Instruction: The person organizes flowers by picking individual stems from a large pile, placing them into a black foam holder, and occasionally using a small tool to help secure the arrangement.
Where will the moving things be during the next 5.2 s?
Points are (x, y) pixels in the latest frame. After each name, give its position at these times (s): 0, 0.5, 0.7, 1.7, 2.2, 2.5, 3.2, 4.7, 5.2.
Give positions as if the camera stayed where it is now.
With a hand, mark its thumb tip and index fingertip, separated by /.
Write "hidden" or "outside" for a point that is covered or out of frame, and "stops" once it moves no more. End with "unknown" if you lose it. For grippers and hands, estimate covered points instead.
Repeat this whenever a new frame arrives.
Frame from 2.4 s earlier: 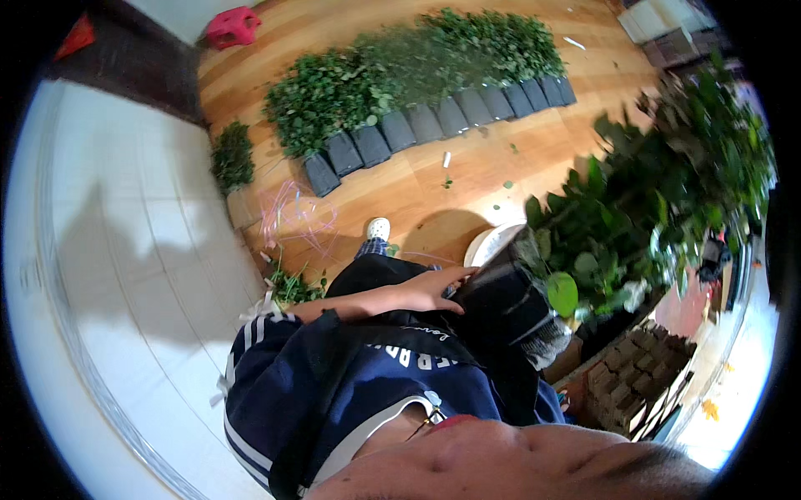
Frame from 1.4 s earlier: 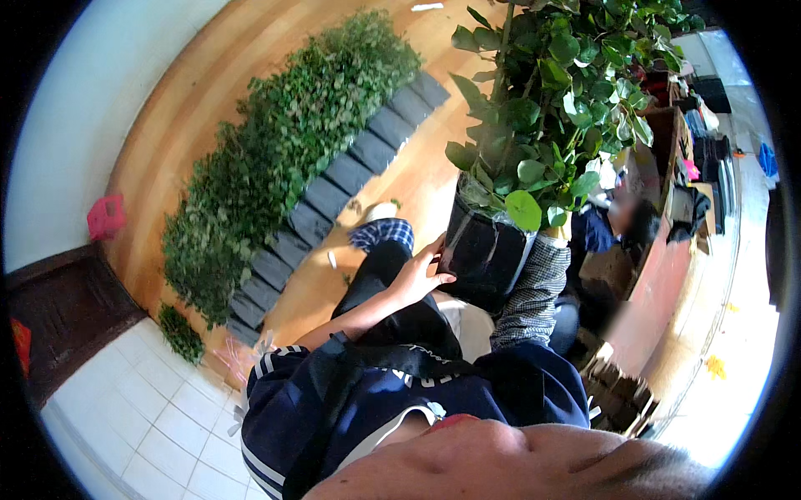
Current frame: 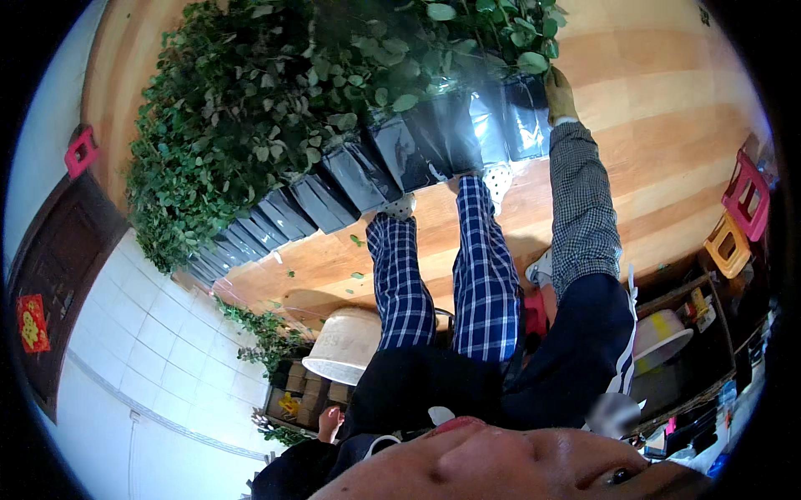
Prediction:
rose bouquet in black wrapping: (519, 56) (536, 40) (536, 40) hidden hidden hidden hidden hidden hidden
left hand: (337, 407)/(340, 406) (318, 364)/(322, 364) (257, 321)/(261, 314) (343, 374)/(341, 366) (321, 409)/(322, 403) (326, 428)/(327, 423) outside outside outside
right hand: (548, 69)/(549, 65) (519, 251)/(524, 239) (498, 296)/(504, 283) (256, 370)/(257, 365) (234, 366)/(234, 361) (263, 386)/(263, 382) (342, 489)/(346, 490) outside outside

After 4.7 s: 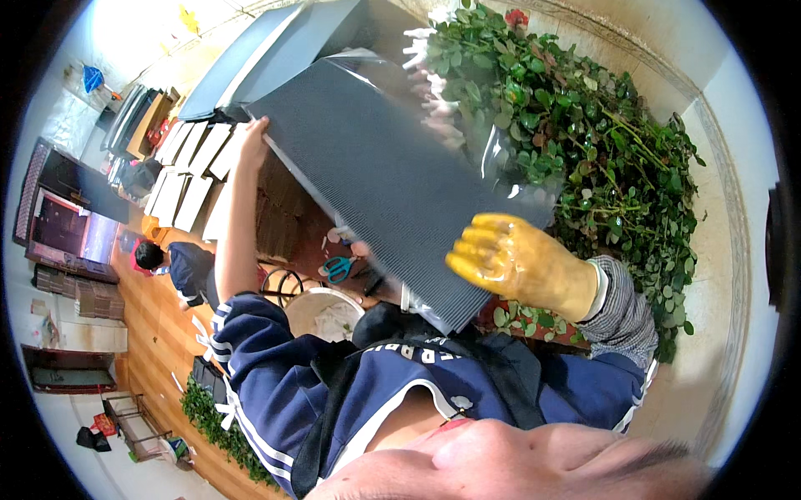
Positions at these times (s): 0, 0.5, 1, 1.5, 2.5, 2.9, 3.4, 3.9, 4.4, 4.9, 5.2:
black corrugated wrapping sheet: (382, 187) (452, 183) (428, 237) (437, 240) (438, 253) (434, 245) (433, 239) (430, 238) (451, 240) stops
small brown cardboard piece: hidden hidden hidden hidden (223, 209) (210, 215) (380, 253) (427, 257) (430, 245) (421, 250) (421, 251)
left hand: (265, 115)/(266, 113) (399, 172)/(408, 149) (443, 268)/(453, 258) (446, 277)/(444, 243) (250, 219)/(222, 222) (235, 218)/(213, 221) (378, 259)/(376, 250) (424, 249)/(418, 250) (438, 274)/(433, 254) (426, 265)/(419, 266) (425, 267)/(418, 259)
right hand: (484, 269)/(465, 257) (516, 176)/(503, 155) (435, 258)/(436, 248) (428, 218)/(421, 204) (466, 275)/(452, 233) (464, 274)/(450, 233) (462, 275)/(450, 238) (442, 253)/(433, 237) (451, 275)/(444, 259) (499, 235)/(492, 219) (544, 194)/(540, 186)

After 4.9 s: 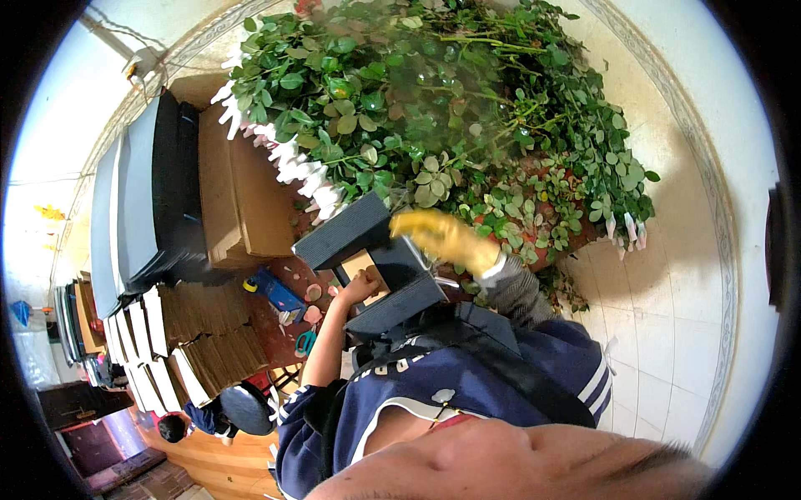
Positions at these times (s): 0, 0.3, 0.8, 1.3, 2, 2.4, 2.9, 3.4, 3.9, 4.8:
leafy rose stem: hidden (446, 140) (490, 158) (464, 265) hidden hidden hidden hidden hidden hidden
leafy rose stem: hidden hidden hidden hidden (430, 230) (445, 245) hidden hidden hidden hidden
left hand: (378, 282)/(373, 285) (378, 284)/(368, 280) (382, 283)/(373, 279) (383, 295)/(387, 286) (385, 294)/(386, 286) (384, 289)/(383, 278) (376, 294)/(372, 274) (381, 296)/(380, 281) stops
right hand: (418, 236)/(401, 227) (440, 155)/(431, 149) (562, 141)/(565, 124) (472, 240)/(472, 223) (468, 206)/(447, 202) (463, 243)/(461, 239) (457, 224)/(448, 207) (547, 187)/(545, 165) (427, 178)/(417, 168) outside

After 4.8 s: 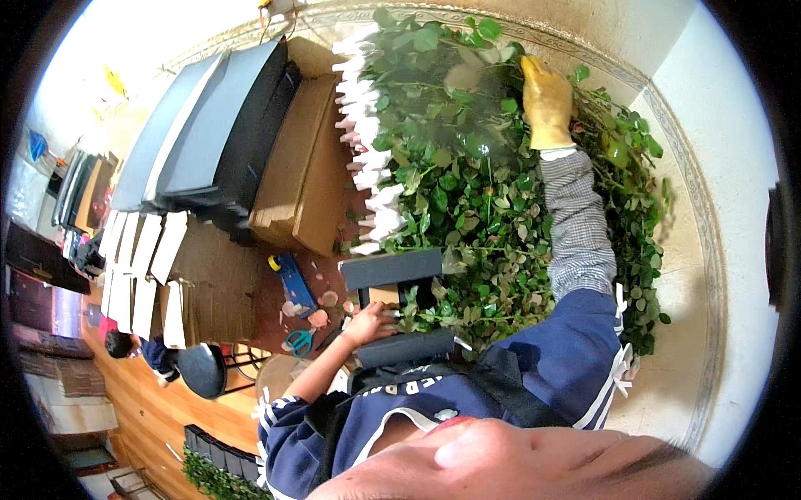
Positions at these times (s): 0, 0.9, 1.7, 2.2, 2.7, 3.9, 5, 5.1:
leafy rose stem: (482, 81) (481, 183) (492, 194) (488, 169) (465, 309) hidden hidden hidden
right hand: (533, 74)/(525, 61) (491, 181)/(481, 164) (558, 205)/(552, 175) (551, 211)/(541, 185) (518, 320)/(506, 314) (493, 222)/(497, 206) (490, 142)/(490, 134) (489, 149)/(493, 139)

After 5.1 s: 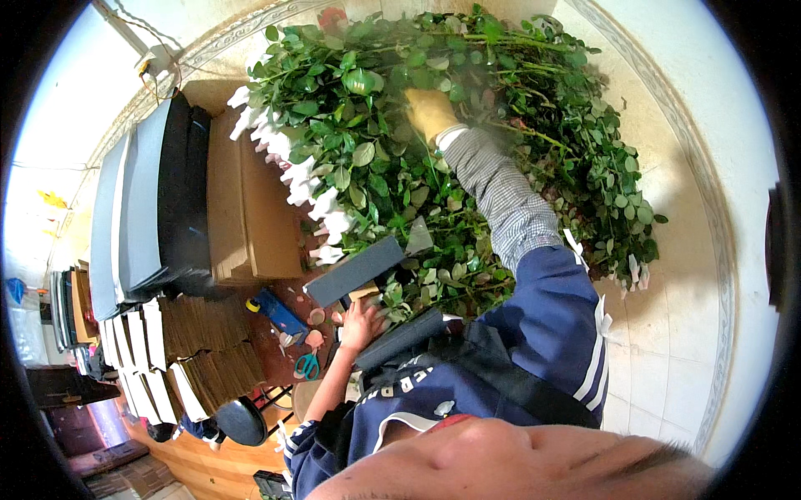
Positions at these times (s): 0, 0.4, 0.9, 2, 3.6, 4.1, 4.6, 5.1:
leafy rose stem: (407, 97) (429, 57) (424, 117) (438, 275) hidden hidden hidden hidden
leafy rose stem: hidden hidden hidden hidden (424, 212) (452, 270) (439, 263) (448, 258)
left hand: (381, 320)/(376, 309) (386, 317)/(380, 306) (386, 315)/(380, 303) (378, 317)/(367, 296) (374, 309)/(360, 287) (377, 311)/(364, 290) (375, 310)/(361, 291) (384, 314)/(374, 293)
right hand: (414, 111)/(414, 100) (483, 45)/(473, 21) (532, 113)/(513, 79) (473, 239)/(469, 220) (489, 202)/(484, 193) (473, 252)/(471, 244) (460, 255)/(454, 253) (473, 252)/(469, 247)

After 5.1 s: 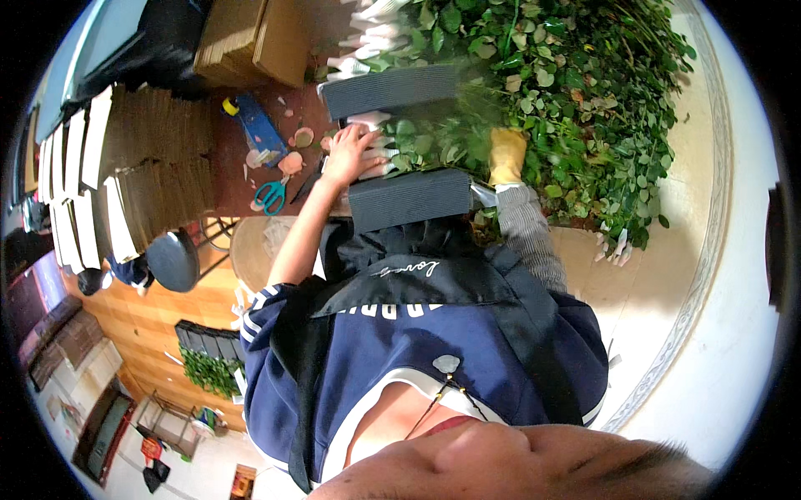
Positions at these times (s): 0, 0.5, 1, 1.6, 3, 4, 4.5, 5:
bunch of white bud nets: (377, 140) (375, 154) (374, 153) (367, 147) (290, 239) hidden hidden hidden
leafy rose stem with orange-pink bloom: hidden hidden hidden hidden hidden (474, 169) (493, 193) (566, 245)
left hand: (381, 160)/(379, 133) (372, 178)/(363, 185) (358, 162)/(346, 164) (363, 150)/(353, 152) (299, 228)/(290, 227) (379, 158)/(378, 155) (394, 159)/(391, 148) (388, 161)/(395, 150)
right hand: (498, 138)/(496, 131) (411, 171)/(408, 166) (409, 161)/(414, 156) (405, 145)/(411, 138) (408, 121)/(406, 106) (499, 178)/(502, 178) (497, 217)/(508, 189) (511, 194)/(523, 174)

